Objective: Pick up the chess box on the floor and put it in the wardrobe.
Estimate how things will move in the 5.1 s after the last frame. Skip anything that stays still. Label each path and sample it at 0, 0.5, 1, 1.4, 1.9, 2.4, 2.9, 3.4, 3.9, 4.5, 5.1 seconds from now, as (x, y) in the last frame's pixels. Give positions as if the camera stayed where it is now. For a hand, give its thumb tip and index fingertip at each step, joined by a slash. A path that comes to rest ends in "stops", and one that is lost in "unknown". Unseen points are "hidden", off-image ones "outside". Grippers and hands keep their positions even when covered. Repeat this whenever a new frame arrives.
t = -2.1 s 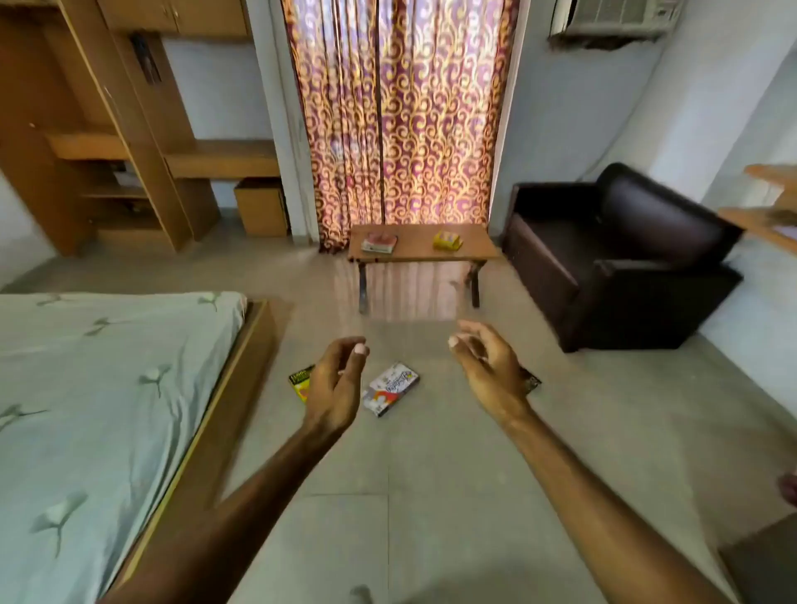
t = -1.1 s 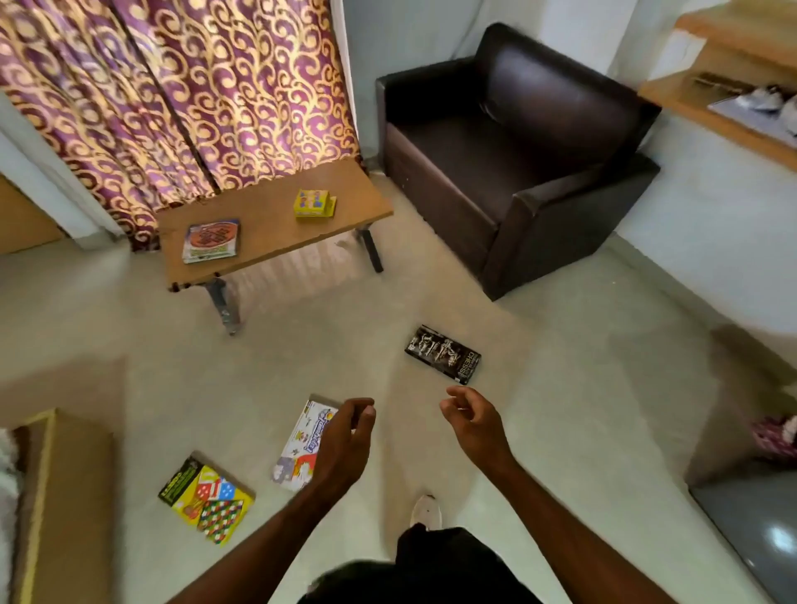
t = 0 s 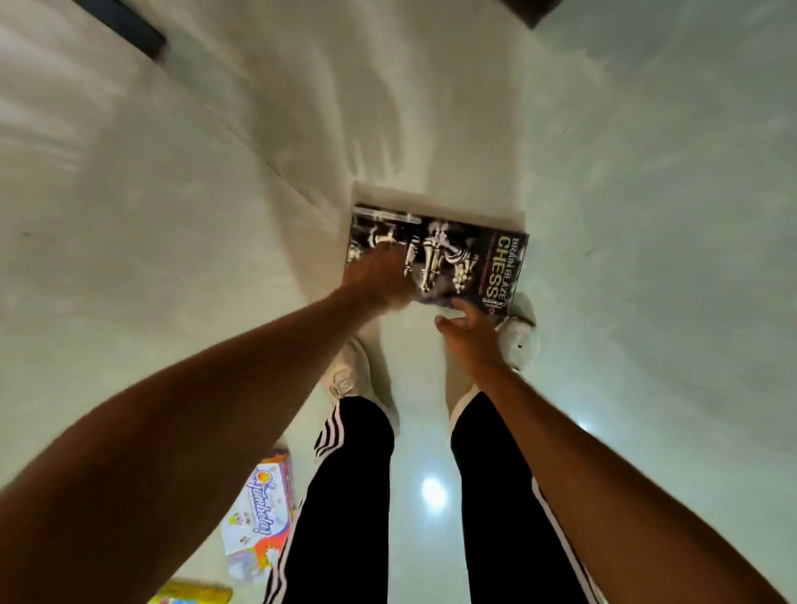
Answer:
black chess box: (435, 259) (441, 237) (443, 228) (363, 207) hidden hidden hidden hidden hidden hidden hidden
left hand: (416, 276)/(404, 253) (405, 309)/(409, 268) (417, 253)/(400, 215) (307, 351)/(295, 276) unknown
right hand: (434, 318)/(447, 304) (465, 278)/(489, 252) (463, 262)/(475, 241) (415, 251)/(442, 181) unknown

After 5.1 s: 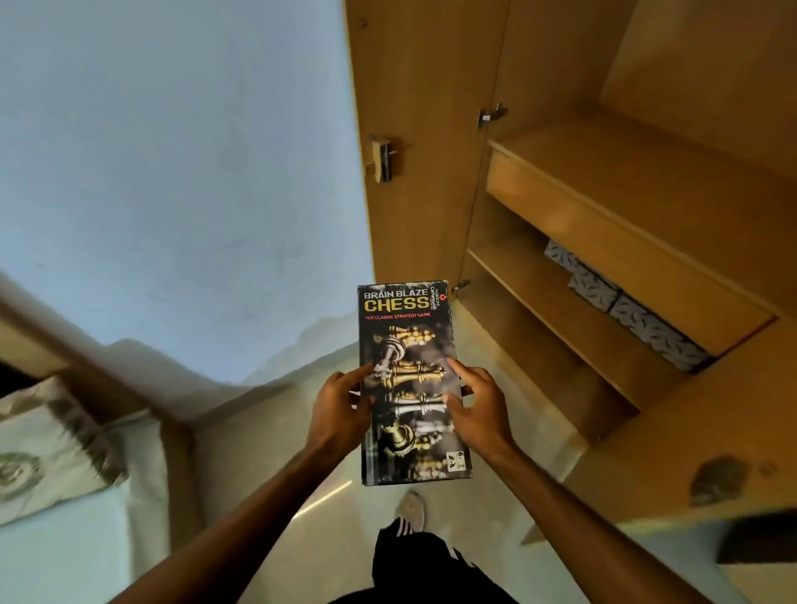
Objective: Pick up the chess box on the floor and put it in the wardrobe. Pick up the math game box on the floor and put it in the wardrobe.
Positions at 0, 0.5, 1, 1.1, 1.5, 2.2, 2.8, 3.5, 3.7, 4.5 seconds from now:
black chess box: (411, 384) (482, 215) (548, 134) (552, 126) (560, 103) (570, 92) (560, 99) hidden hidden hidden
left hand: (374, 392)/(372, 365) (459, 231)/(462, 217) (531, 155)/(528, 149) (535, 158)/(538, 147) (516, 144)/(526, 134) (513, 138)/(520, 121) (460, 226)/(455, 216) (316, 448)/(296, 441) (273, 573)/(249, 576) outside
right hand: (449, 396)/(450, 358) (506, 248)/(512, 223) (569, 160)/(569, 150) (571, 156)/(567, 149) (555, 149)/(550, 145) (541, 148)/(538, 131) (488, 200)/(480, 200) (318, 377)/(311, 381) (257, 487)/(250, 493) outside

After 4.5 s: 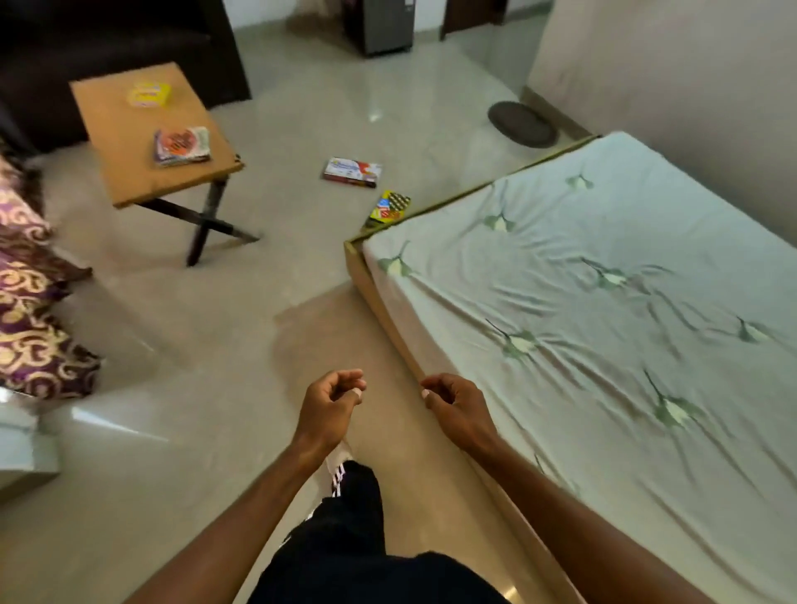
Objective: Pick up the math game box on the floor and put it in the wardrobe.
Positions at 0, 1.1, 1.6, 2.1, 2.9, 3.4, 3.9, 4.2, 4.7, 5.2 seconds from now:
white Tambola number game box: (352, 172) (352, 172) (352, 172) (352, 172) (364, 166) (390, 84) (359, 27) (334, 38) (297, 88) (282, 181)
left hand: (355, 396)/(362, 377) (247, 77)/(251, 67) (283, 24)/(288, 17) (336, 63)/(341, 67) (358, 150)/(363, 157) (377, 65)/(389, 68) (350, 7)/(374, 2) (334, 15)/(354, 14) (303, 61)/(318, 66) (296, 147)/(304, 157)
right hand: (425, 392)/(421, 385) (285, 75)/(284, 74) (313, 34)/(312, 36) (352, 73)/(355, 76) (354, 160)/(359, 163) (376, 78)/(387, 81) (338, 19)/(354, 17) (310, 25)/(324, 25) (268, 71)/(279, 74) (248, 159)/(256, 170)

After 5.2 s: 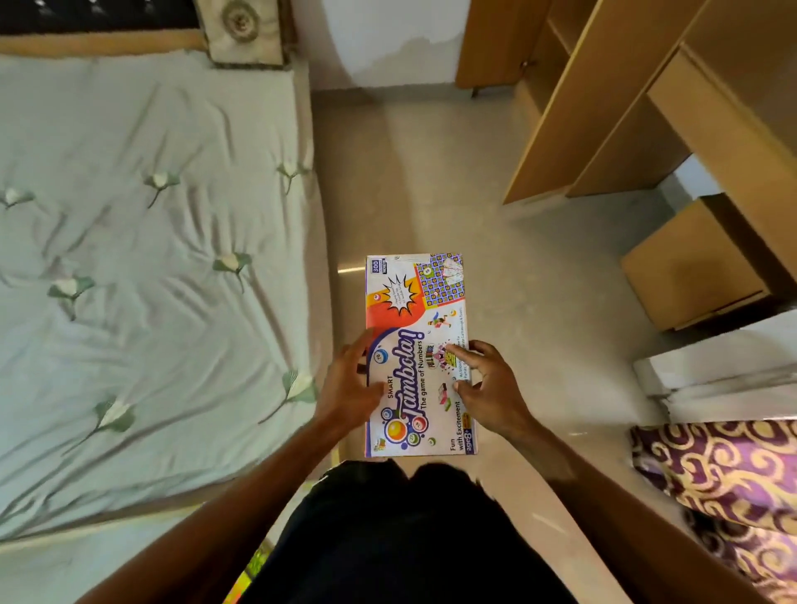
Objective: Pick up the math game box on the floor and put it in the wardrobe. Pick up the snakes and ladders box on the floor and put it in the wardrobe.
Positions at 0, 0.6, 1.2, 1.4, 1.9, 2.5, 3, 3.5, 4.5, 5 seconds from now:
white Tambola number game box: (418, 354) (454, 100) outside outside outside outside outside outside outside hidden
left hand: (387, 385)/(384, 332) (429, 134)/(421, 96) outside outside outside outside outside outside outside outside
right hand: (460, 382)/(451, 345) (478, 135)/(473, 110) outside outside outside outside outside outside outside outside

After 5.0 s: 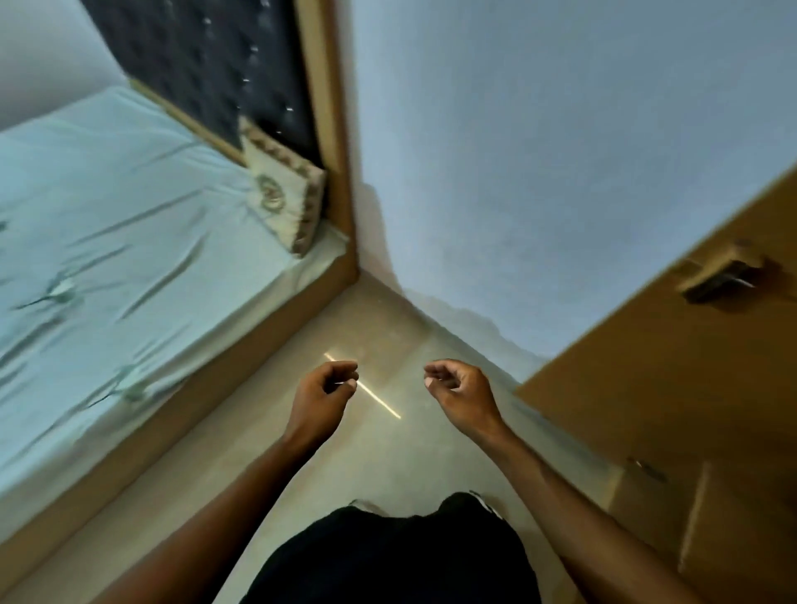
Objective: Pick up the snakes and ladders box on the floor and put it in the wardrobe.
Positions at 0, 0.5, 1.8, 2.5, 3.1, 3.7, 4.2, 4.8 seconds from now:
left hand: (352, 385)/(358, 369) (57, 436)/(50, 421) unknown
right hand: (428, 381)/(424, 371) (122, 374)/(112, 370) outside outside outside outside outside outside

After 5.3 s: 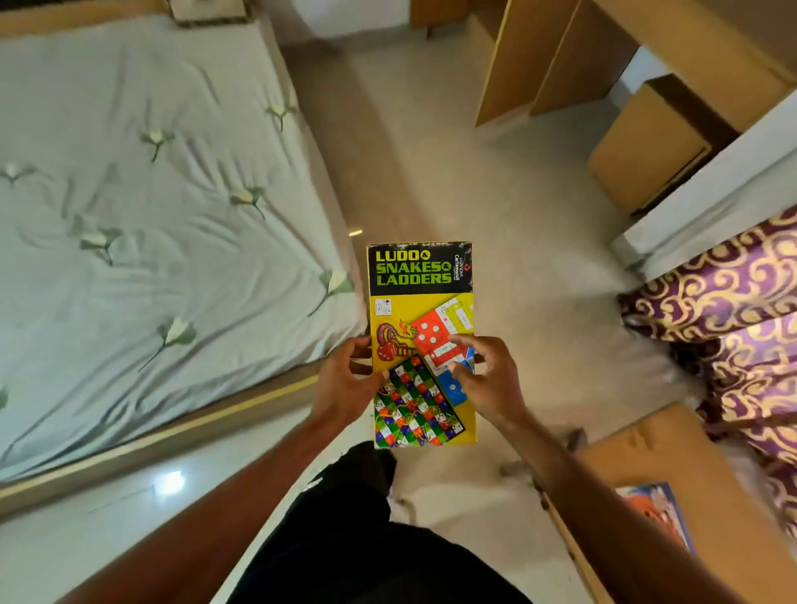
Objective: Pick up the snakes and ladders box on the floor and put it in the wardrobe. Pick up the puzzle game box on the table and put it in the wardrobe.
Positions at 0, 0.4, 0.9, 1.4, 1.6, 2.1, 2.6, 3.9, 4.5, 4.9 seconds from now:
yellow Ludo snakes and ladders box: (422, 344) (455, 200) (440, 62) outside outside outside outside outside outside outside
left hand: (388, 373)/(381, 350) (430, 188)/(413, 178) (415, 53)/(412, 29) outside outside outside outside outside outside outside
right hand: (454, 367)/(450, 337) (488, 204)/(484, 174) (465, 52)/(461, 30) outside outside outside outside outside outside outside

